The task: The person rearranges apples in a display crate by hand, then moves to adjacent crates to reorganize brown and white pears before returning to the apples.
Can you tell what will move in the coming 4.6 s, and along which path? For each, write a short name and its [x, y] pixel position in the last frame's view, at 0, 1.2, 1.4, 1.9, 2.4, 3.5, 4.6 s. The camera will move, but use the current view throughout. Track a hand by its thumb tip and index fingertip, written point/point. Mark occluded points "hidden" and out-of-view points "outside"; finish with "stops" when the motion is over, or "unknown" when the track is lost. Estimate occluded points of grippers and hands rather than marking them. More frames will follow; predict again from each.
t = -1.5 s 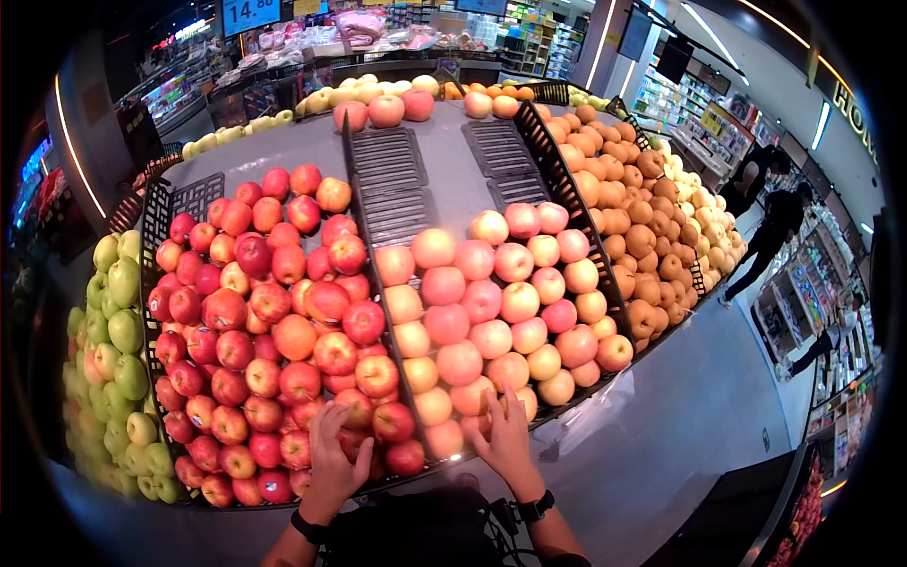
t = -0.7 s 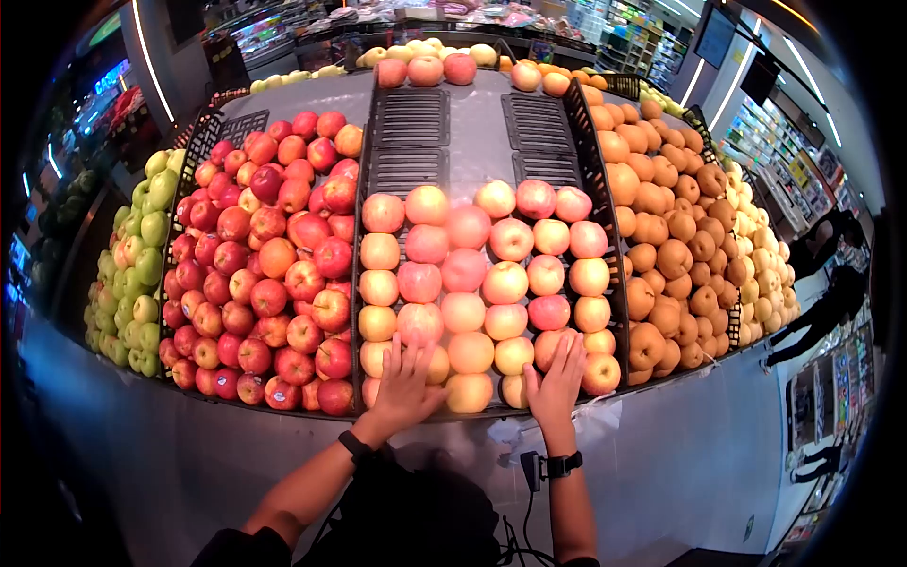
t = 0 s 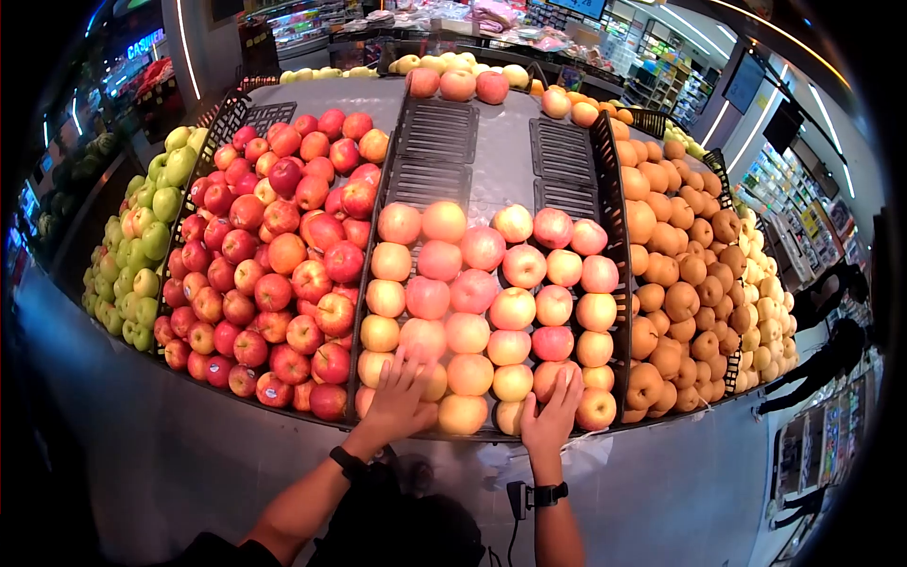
left hand: [432, 410]/[431, 358] [508, 271]/[503, 226] [525, 242]/[516, 205] [511, 241]/[528, 212] [528, 234]/[526, 213] [564, 243]/[564, 206] [559, 280]/[570, 246]
right hand: [532, 394]/[565, 367] [547, 248]/[562, 202] [542, 252]/[547, 209] [547, 236]/[545, 216] [586, 251]/[590, 221] [599, 253]/[591, 226] [610, 311]/[612, 300]

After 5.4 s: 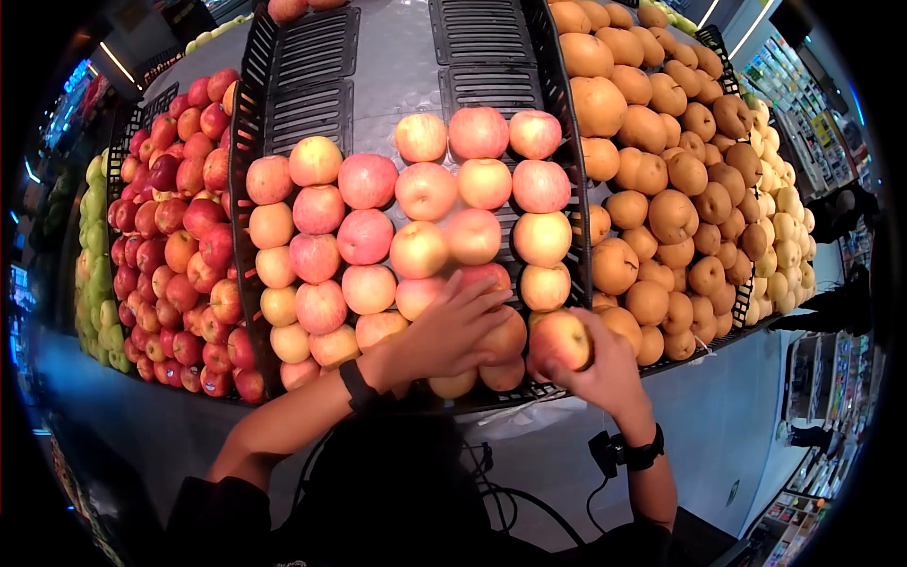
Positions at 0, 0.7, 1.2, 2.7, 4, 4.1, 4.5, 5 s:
red-yellow apple: [560, 343] [469, 304] [374, 196] [361, 131] stops
left hand: [490, 358]/[510, 312] [477, 333]/[476, 266] [373, 220]/[381, 154] [357, 146]/[369, 111] [322, 203]/[319, 169] [323, 205]/[325, 179] [322, 287]/[316, 250] [363, 359]/[340, 317]
right hand: [548, 365]/[571, 310] [488, 284]/[471, 273] [359, 235]/[368, 162] [369, 153]/[370, 107] [435, 188]/[449, 174] [429, 194]/[445, 181] [397, 242]/[410, 218] [439, 300]/[458, 293]

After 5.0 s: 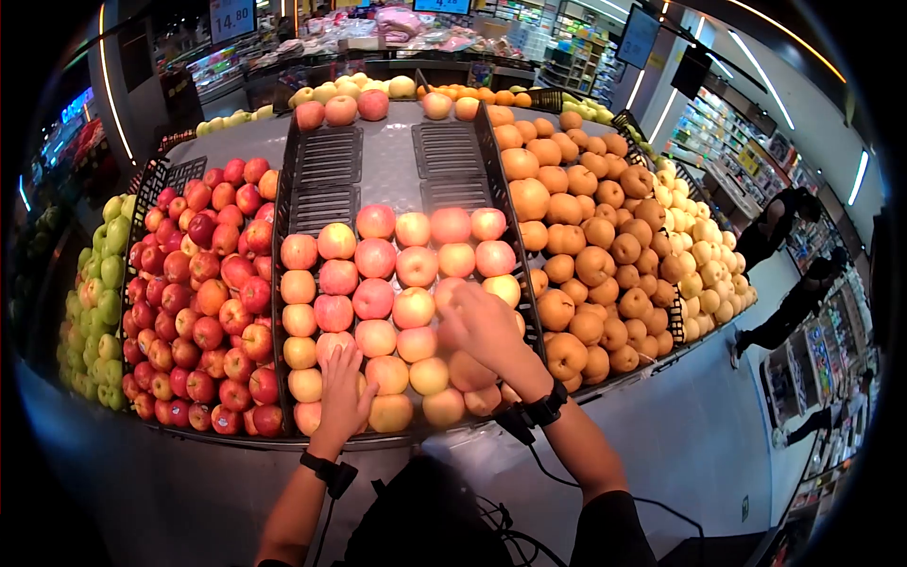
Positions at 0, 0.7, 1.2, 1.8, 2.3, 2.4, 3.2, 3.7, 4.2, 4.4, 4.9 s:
small brown pear: [536, 283] [536, 283] [536, 283] [536, 283] [536, 283] [536, 283] [556, 271] [593, 299] [596, 307] [596, 308] [595, 325]
left hand: [375, 387]/[358, 352] [427, 392]/[416, 376] [556, 385]/[552, 338] [569, 373]/[558, 325] [570, 382]/[561, 331] [568, 387]/[563, 336] [565, 388]/[561, 339] [564, 389]/[564, 340] [563, 391]/[565, 344] [562, 391]/[565, 343] [563, 391]/[574, 347]
right hand: [443, 311]/[454, 305] [556, 363]/[572, 332] [560, 356]/[573, 331] [585, 337]/[589, 317] [588, 331]/[590, 310] [587, 316]/[590, 300] [547, 281]/[560, 255] [583, 305]/[595, 286] [586, 313]/[599, 292] [587, 313]/[598, 293] [581, 336]/[602, 310]

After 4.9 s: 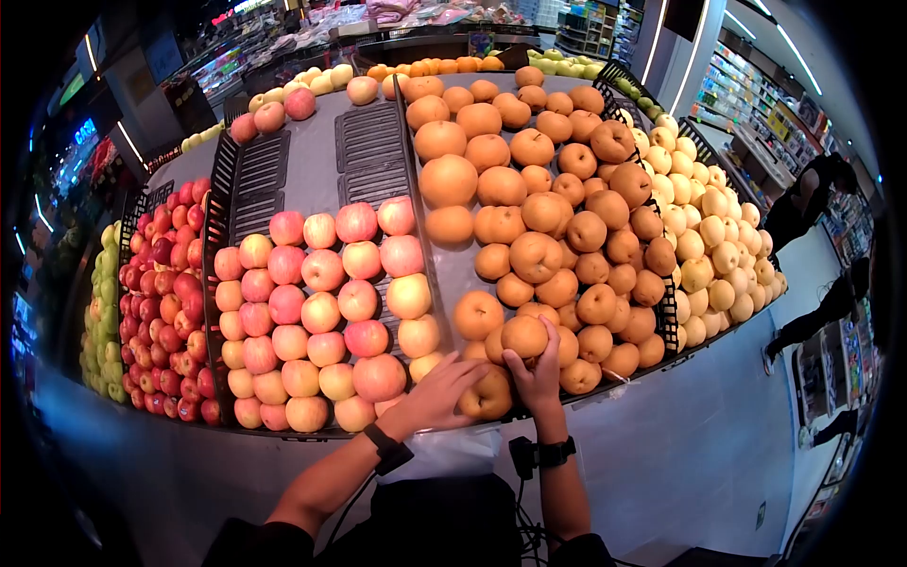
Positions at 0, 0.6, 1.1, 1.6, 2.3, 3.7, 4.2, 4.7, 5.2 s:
large brown pear: [485, 393] [463, 292] [460, 267] stops
small brown pear: [524, 337] [527, 336] [527, 337] [526, 337] [529, 336] [536, 363] [534, 349] [527, 357] [527, 352]
left hand: [474, 415]/[487, 366] [468, 326]/[448, 261] [459, 299]/[455, 240] [457, 300]/[456, 243] [454, 301]/[451, 243] [500, 388]/[486, 345] [475, 404]/[490, 373] [492, 419]/[474, 378] [483, 415]/[474, 371]
right hand: [500, 352]/[540, 316] [504, 352]/[541, 317] [503, 352]/[542, 316] [503, 352]/[543, 318] [507, 351]/[543, 319] [512, 379]/[551, 346] [513, 357]/[549, 323] [506, 369]/[544, 338] [515, 363]/[538, 332]

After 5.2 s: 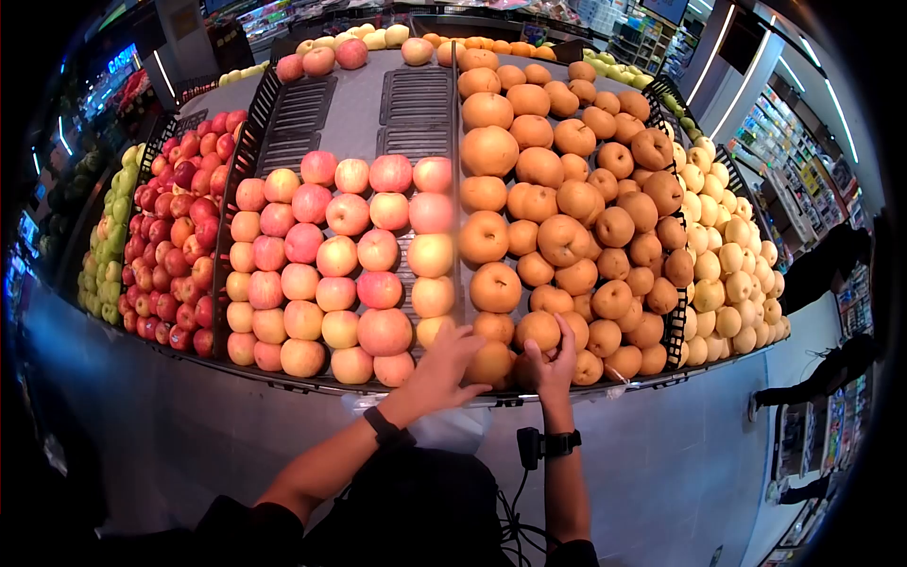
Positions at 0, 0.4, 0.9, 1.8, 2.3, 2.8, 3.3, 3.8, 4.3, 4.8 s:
small brown pear: [539, 332] [542, 330] [515, 327] [485, 330] stops
small brown pear: hidden [528, 373] [528, 373] [528, 373] [530, 370] [532, 368] [540, 362] [532, 311] stops
right hand: [526, 340]/[552, 314] [531, 339]/[557, 313] [498, 338]/[523, 308] [485, 355]/[490, 316] [498, 343]/[502, 319] [515, 392]/[546, 349] [523, 389]/[552, 342] [532, 320]/[523, 292] [524, 340]/[542, 294] [521, 333]/[538, 295]

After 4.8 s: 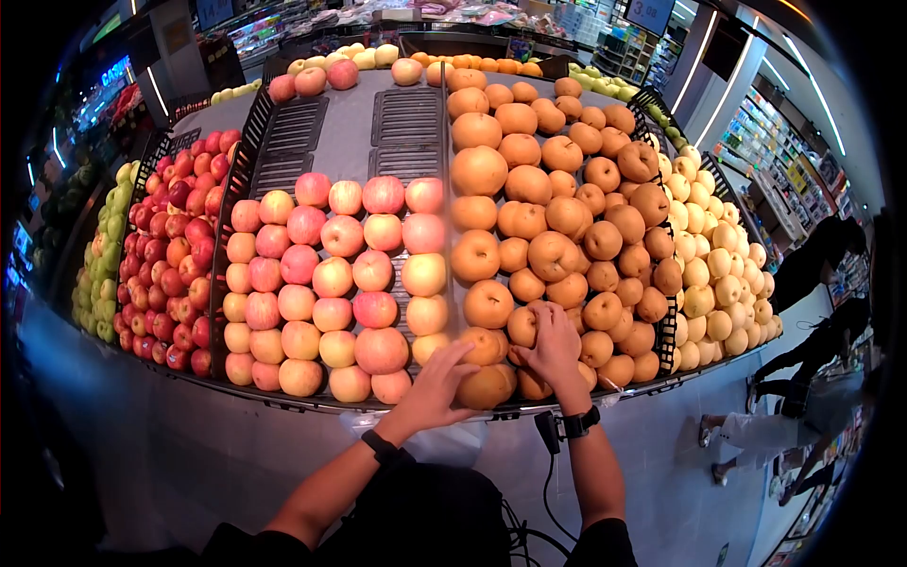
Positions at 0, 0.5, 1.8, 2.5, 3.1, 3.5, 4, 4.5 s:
right hand: [515, 348]/[530, 310] [520, 355]/[539, 308] [547, 368]/[558, 328] [520, 390]/[546, 361] [527, 379]/[544, 354] [522, 393]/[542, 361] [516, 400]/[545, 364] [505, 404]/[534, 361]

